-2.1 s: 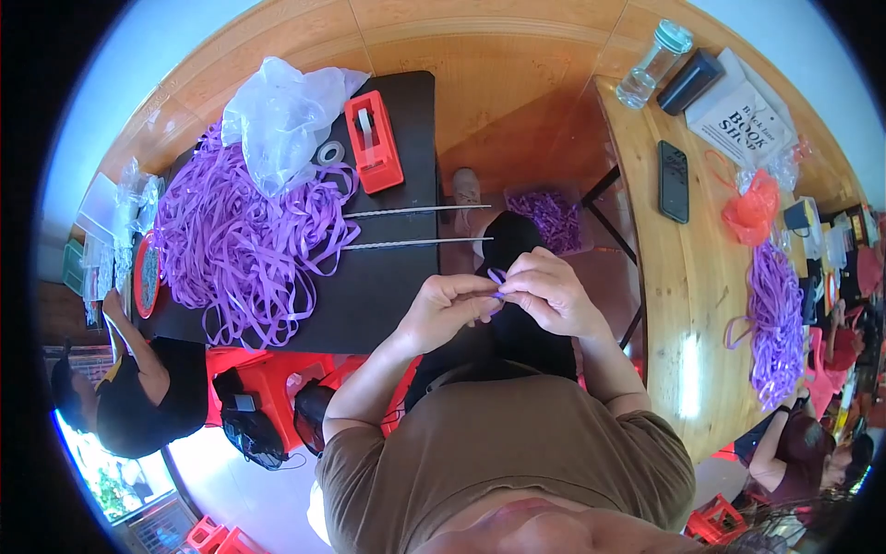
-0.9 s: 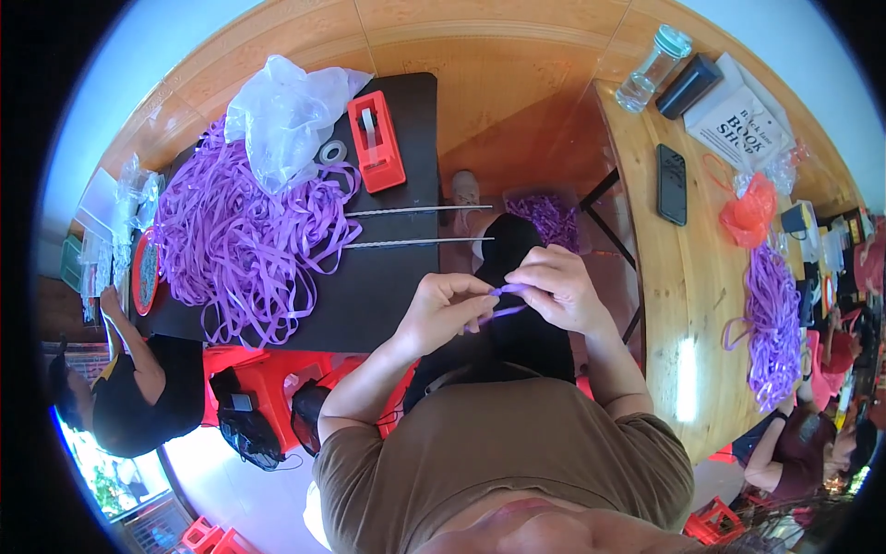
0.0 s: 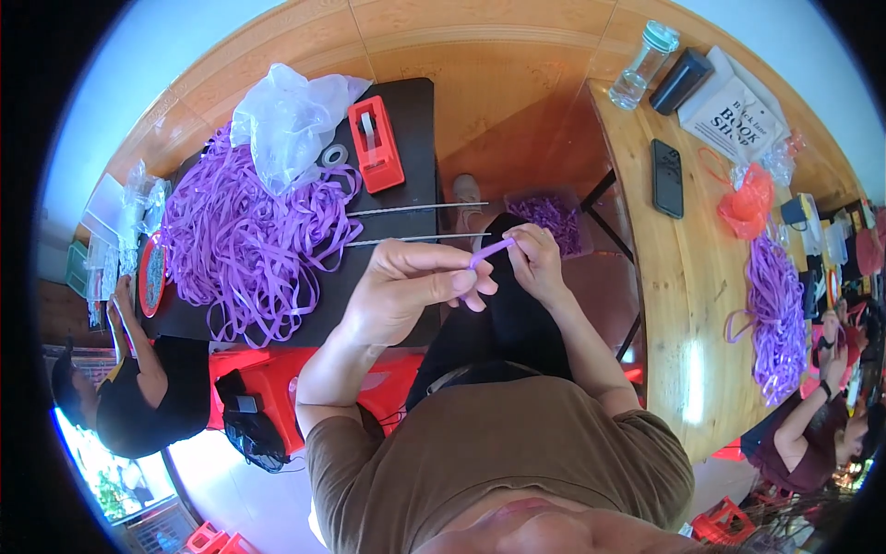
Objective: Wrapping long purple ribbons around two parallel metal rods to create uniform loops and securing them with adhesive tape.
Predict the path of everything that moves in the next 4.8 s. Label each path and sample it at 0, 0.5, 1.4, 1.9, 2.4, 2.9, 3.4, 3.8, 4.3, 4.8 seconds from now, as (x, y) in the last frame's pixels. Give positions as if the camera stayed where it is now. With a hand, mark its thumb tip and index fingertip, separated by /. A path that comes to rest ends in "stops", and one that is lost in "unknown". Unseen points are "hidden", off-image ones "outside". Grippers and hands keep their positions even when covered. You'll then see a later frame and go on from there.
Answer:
purple ribbon loop: (489, 251) (476, 255) (440, 245) (453, 258) (459, 253) (462, 258) (487, 273) (484, 300) (485, 305) (491, 306)
left hand: (466, 278)/(482, 269) (417, 272)/(436, 244) (370, 215)/(378, 190) (409, 194)/(415, 175) (431, 208)/(426, 166) (424, 202)/(430, 182) (479, 289)/(495, 266) (478, 303)/(492, 285) (480, 309)/(490, 303) (484, 305)/(494, 304)
right hand: (512, 245)/(510, 239) (518, 245)/(518, 247) (511, 282)/(515, 273) (496, 343)/(494, 337) (499, 337)/(499, 332) (503, 329)/(506, 325) (516, 287)/(507, 248) (499, 298)/(488, 280) (501, 303)/(495, 293) (509, 301)/(499, 297)

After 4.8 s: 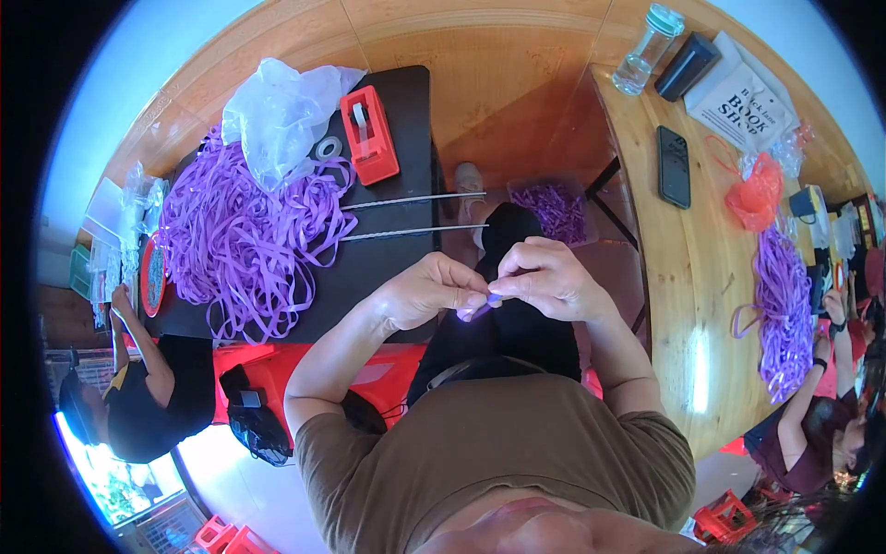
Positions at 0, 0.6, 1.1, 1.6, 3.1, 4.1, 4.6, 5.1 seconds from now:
purple ribbon loop: (489, 302) (497, 291) (486, 297) (497, 289) (461, 202) (468, 277) stops
left hand: (481, 301)/(492, 299) (480, 291)/(479, 280) (484, 298)/(491, 292) (495, 309)/(501, 303) (468, 238)/(470, 229) (464, 319)/(473, 313) (469, 320)/(468, 313) (470, 312)/(471, 304)
right hand: (507, 297)/(496, 293) (505, 289)/(500, 282) (502, 288)/(498, 275) (515, 274)/(512, 265) (452, 188)/(450, 178) (471, 353)/(471, 353) (473, 373)/(471, 372) (471, 373)/(475, 370)

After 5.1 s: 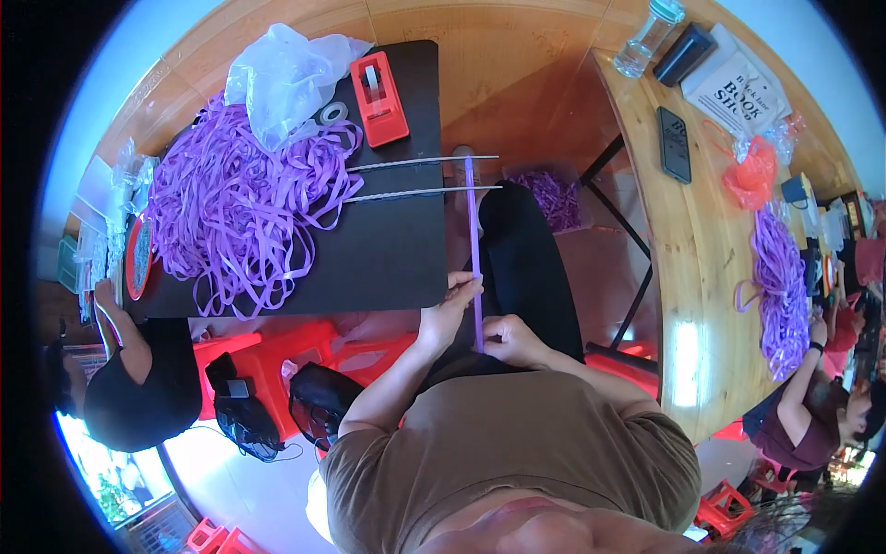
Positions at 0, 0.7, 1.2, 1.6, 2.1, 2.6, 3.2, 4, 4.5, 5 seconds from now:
purple ribbon loop: (475, 253) (477, 247) (476, 229) (479, 226) (464, 165) (467, 164) (471, 190) (476, 217) stops
left hand: (477, 283)/(477, 276) (475, 285)/(482, 286) (479, 288)/(487, 292) (480, 292)/(492, 294) (498, 253)/(502, 239) (476, 197)/(464, 176) (471, 199)/(477, 195) (481, 276)/(488, 276) (481, 284)/(488, 290) (484, 290)/(490, 296)
right hand: (476, 350)/(480, 347) (492, 242)/(485, 225) (486, 265)/(475, 248) (489, 272)/(478, 250) (491, 128)/(471, 127) (462, 149)/(454, 158) (470, 206)/(463, 212) (502, 248)/(498, 233) (487, 261)/(477, 246) (491, 274)/(477, 261)

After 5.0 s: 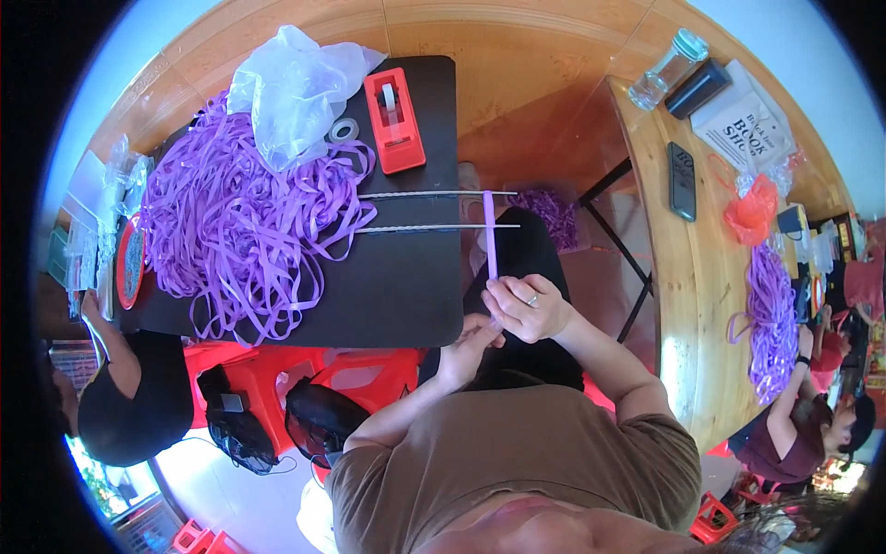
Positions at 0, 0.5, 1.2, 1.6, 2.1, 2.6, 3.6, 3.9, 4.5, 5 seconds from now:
purple ribbon loop: (491, 249) (493, 247) (485, 202) (482, 205) (481, 218) (479, 210) (486, 213) (487, 214) hidden hidden
left hand: (493, 323)/(498, 329) (494, 326)/(501, 314) (490, 233)/(477, 210) (484, 226)/(467, 204) (482, 220)/(481, 204) (483, 227)/(486, 213) (461, 216)/(491, 221) (452, 218)/(499, 225) (457, 216)/(504, 223) (460, 221)/(504, 220)
right hand: (503, 310)/(491, 298) (497, 293)/(495, 280) (474, 171)/(477, 175) (469, 179)/(472, 184) (492, 222)/(485, 218) (488, 252)/(482, 236) (488, 240)/(481, 246) (530, 200)/(523, 197) (394, 133)/(396, 138) (392, 137)/(392, 143)

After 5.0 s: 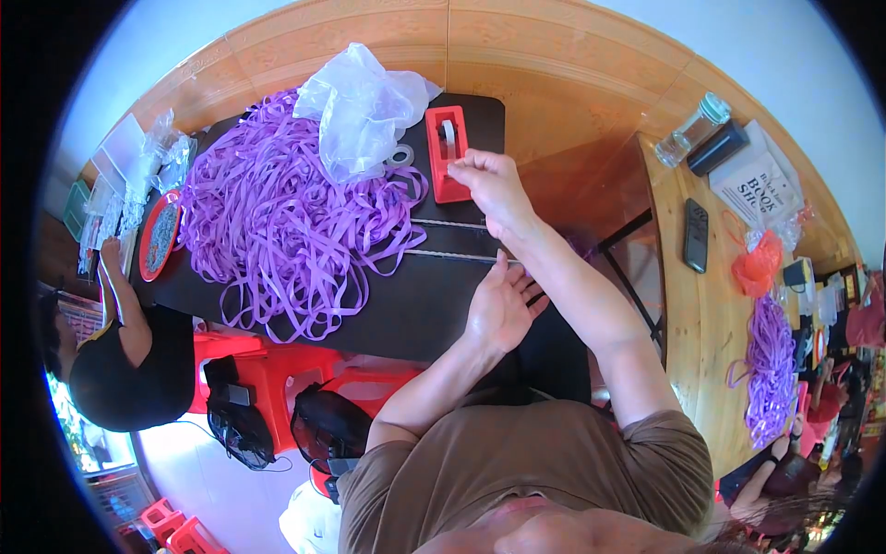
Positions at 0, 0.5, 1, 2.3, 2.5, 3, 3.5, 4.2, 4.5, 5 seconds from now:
purple ribbon loop: hidden (527, 268) (526, 253) (525, 257) (525, 258) (524, 268) (523, 240) (525, 254) stops
right hand: (448, 170)/(447, 176) (463, 198)/(468, 199) (536, 250)/(539, 253) (524, 249)/(547, 251) (525, 250)/(545, 253) (524, 250)/(537, 252) (516, 248)/(528, 246) (540, 252)/(528, 258) (527, 258)/(521, 257) (514, 258)/(504, 252)

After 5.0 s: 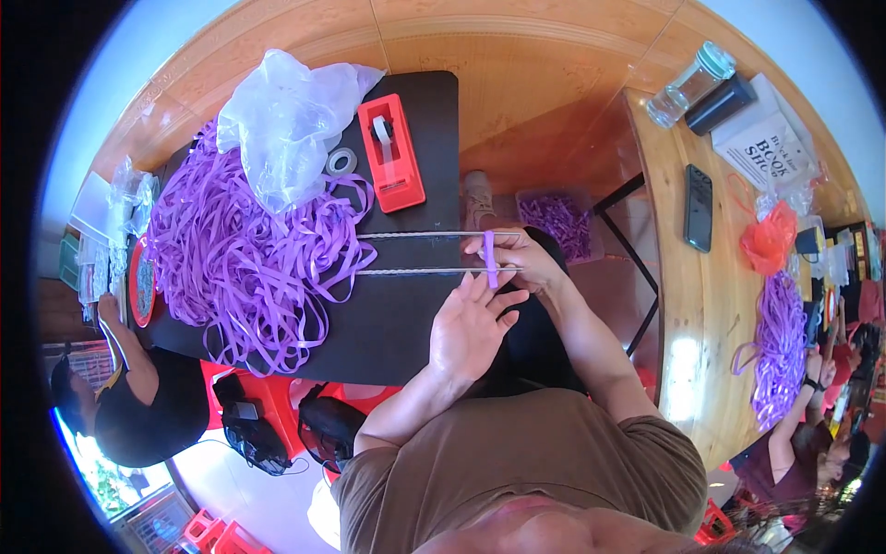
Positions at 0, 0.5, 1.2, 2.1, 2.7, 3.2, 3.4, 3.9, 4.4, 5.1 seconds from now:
left hand: (462, 277)/(504, 268) (462, 273)/(505, 266) (463, 272)/(504, 264) (460, 271)/(504, 265) (464, 272)/(503, 266) (426, 416)/(550, 352) outside outside outside (310, 260)/(303, 249)
right hand: (484, 256)/(472, 250) (508, 251)/(500, 208) (495, 246)/(491, 205) (492, 239)/(495, 209) (487, 238)/(486, 217) (588, 205)/(587, 195) (589, 193)/(599, 183) (559, 211)/(566, 199) (513, 262)/(512, 250) (377, 305)/(371, 298)

